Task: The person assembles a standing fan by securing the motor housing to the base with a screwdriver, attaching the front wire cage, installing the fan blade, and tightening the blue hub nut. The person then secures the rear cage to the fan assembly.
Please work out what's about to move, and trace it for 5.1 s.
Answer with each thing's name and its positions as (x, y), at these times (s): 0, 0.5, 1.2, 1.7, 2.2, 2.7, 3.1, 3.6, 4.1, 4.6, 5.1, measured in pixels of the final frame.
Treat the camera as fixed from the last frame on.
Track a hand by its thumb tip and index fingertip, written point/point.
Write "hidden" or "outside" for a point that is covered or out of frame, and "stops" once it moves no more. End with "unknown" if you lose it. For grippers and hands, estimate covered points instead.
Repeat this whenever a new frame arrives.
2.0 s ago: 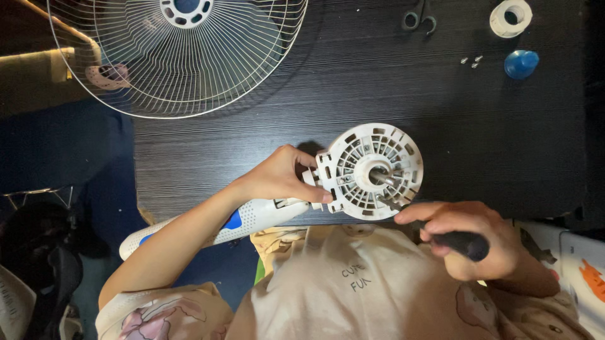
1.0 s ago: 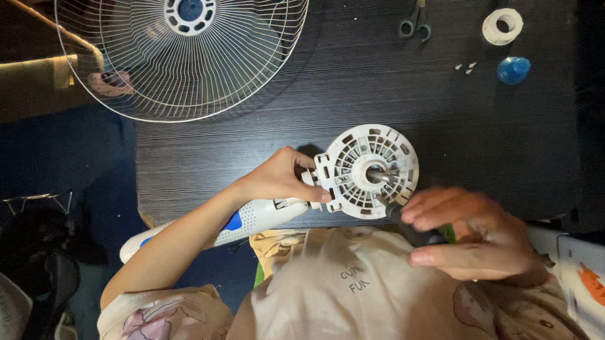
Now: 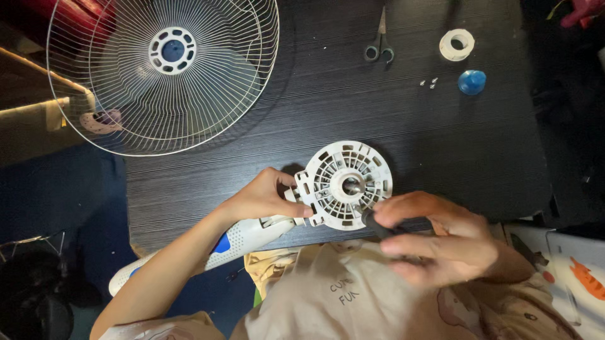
black-handled screwdriver: (383, 227) (382, 232) (388, 234) (392, 228) (384, 227) (387, 218) (490, 187) (384, 175) (383, 186) (390, 194) (456, 99)
left hand: (308, 213)/(307, 202) (308, 213)/(310, 200) (309, 212)/(308, 201) (309, 214)/(311, 201) (309, 217)/(309, 205) (308, 208)/(311, 197) (308, 210)/(303, 193) (317, 187)/(293, 149) (314, 180)/(306, 160) (315, 180)/(309, 165) (312, 174)/(312, 167)
right hand: (389, 264)/(387, 247) (388, 255)/(385, 246) (396, 251)/(393, 232) (393, 254)/(394, 243) (379, 253)/(382, 236) (397, 239)/(403, 229) (465, 185)/(471, 174) (365, 164)/(366, 151) (370, 170)/(371, 161) (374, 177)/(375, 168) (444, 91)/(444, 88)

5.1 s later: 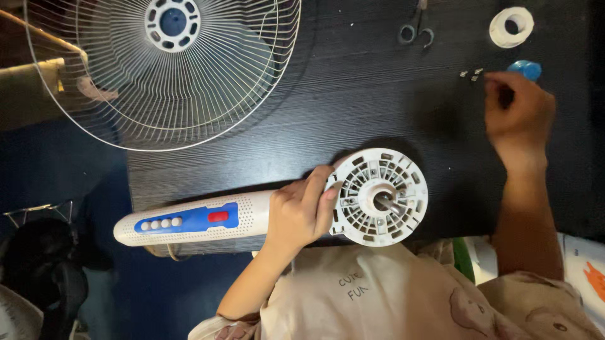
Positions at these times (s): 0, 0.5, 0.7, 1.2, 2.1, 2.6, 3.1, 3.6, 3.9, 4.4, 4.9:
black-handled screwdriver: (506, 96) (485, 78) (495, 94) (404, 165) (371, 178) (369, 155) (429, 236) (413, 230) (402, 216) (394, 212) (397, 214)
small silver screw: (463, 74) (426, 111) (409, 129) (359, 180) (353, 203) (350, 208) (350, 208) (349, 210) (347, 205) stops
right hand: (492, 85)/(492, 81) (473, 72)/(479, 72) (467, 89)/(476, 92) (368, 185)/(356, 174) (358, 208)/(358, 198) (347, 185)/(357, 168) (415, 256)/(448, 223) (418, 248)/(423, 209) (397, 216)/(403, 188) (390, 220)/(393, 191) (392, 222)/(392, 195)

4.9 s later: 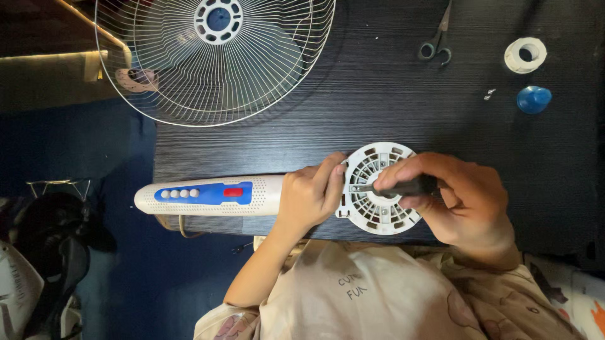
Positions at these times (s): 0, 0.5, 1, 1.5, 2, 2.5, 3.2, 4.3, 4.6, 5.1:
black-handled screwdriver: (401, 187) (400, 190) (380, 190) (383, 190) (389, 186) (381, 189) (380, 189) (383, 192) (374, 218) (549, 146)
right hand: (396, 196)/(398, 169) (393, 200)/(396, 174) (375, 216)/(382, 191) (372, 197)/(378, 175) (391, 200)/(387, 186) (383, 208)/(383, 187) (375, 211)/(375, 186) (367, 212)/(382, 181) (379, 207)/(368, 198) (520, 122)/(541, 82)

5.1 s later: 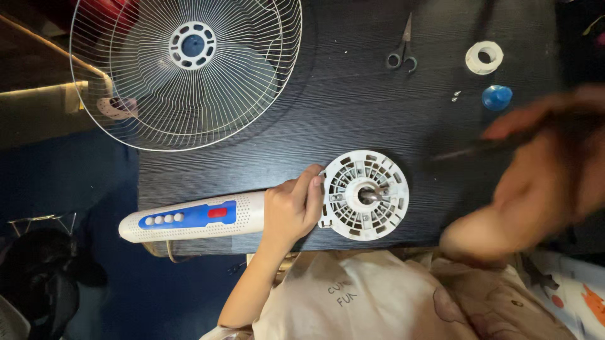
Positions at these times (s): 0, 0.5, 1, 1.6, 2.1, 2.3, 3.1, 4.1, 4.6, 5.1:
black-handled screwdriver: (506, 144) (467, 94) (472, 100) (434, 211) (426, 197) (423, 193) (460, 210) (416, 202) (416, 193) (417, 193)
small silver screw: (454, 99) hidden hidden (397, 200) (387, 200) (385, 199) (387, 200) (385, 198) stops
left hand: (316, 176)/(321, 168) (315, 184)/(319, 178) (314, 188)/(316, 173) (314, 181)/(319, 172) stops
right hand: (478, 124)/(491, 87) (447, 95)/(468, 107) (459, 101)/(463, 97) (397, 207)/(404, 194) (396, 206)/(388, 192) (395, 206)/(386, 193) (553, 228)/(541, 247) (460, 221)/(443, 234) (442, 192)/(416, 183) (407, 200)/(409, 172)

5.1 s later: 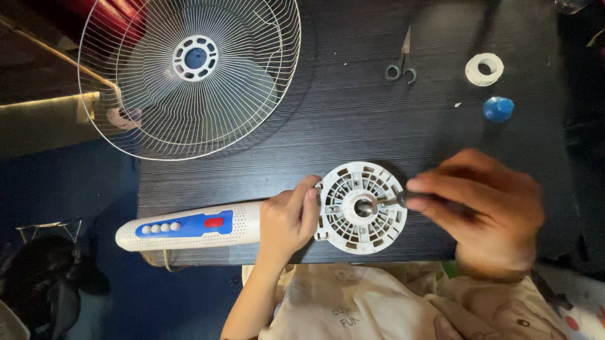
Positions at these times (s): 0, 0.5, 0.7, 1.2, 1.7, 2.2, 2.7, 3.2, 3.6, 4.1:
black-handled screwdriver: (416, 199) (411, 205) (409, 207) (424, 204) (414, 205) (413, 211) (408, 205) (415, 198) (486, 186) (474, 87)
right hand: (406, 206)/(408, 177) (416, 231)/(411, 187) (412, 237)/(404, 201) (407, 224)/(405, 191) (424, 233)/(416, 198) (426, 227)/(418, 195) (419, 222)/(418, 193) (426, 196)/(430, 177) (415, 192)/(420, 167) (455, 105)/(472, 96)

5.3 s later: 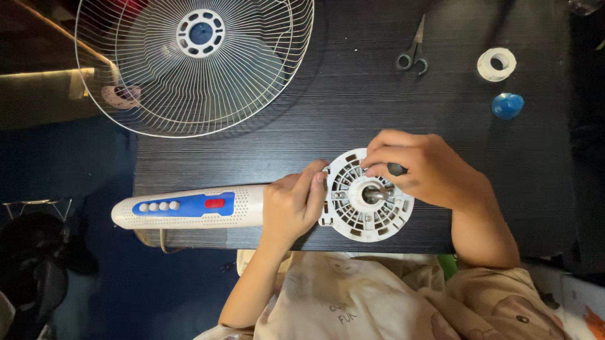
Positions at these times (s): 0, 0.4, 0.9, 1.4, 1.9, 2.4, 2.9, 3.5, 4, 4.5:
black-handled screwdriver: (396, 169) (396, 169) (435, 158) (397, 163) (395, 167) (403, 154) (399, 169) (404, 160) (409, 173) (406, 165)
right hand: (370, 176)/(365, 164) (371, 175)/(366, 168) (393, 150)/(405, 151) (472, 123)/(462, 173) (467, 130)/(460, 170) (432, 143)/(409, 147) (409, 173)/(398, 148) (420, 164)/(416, 130) (390, 185)/(398, 149) (407, 182)/(409, 150)

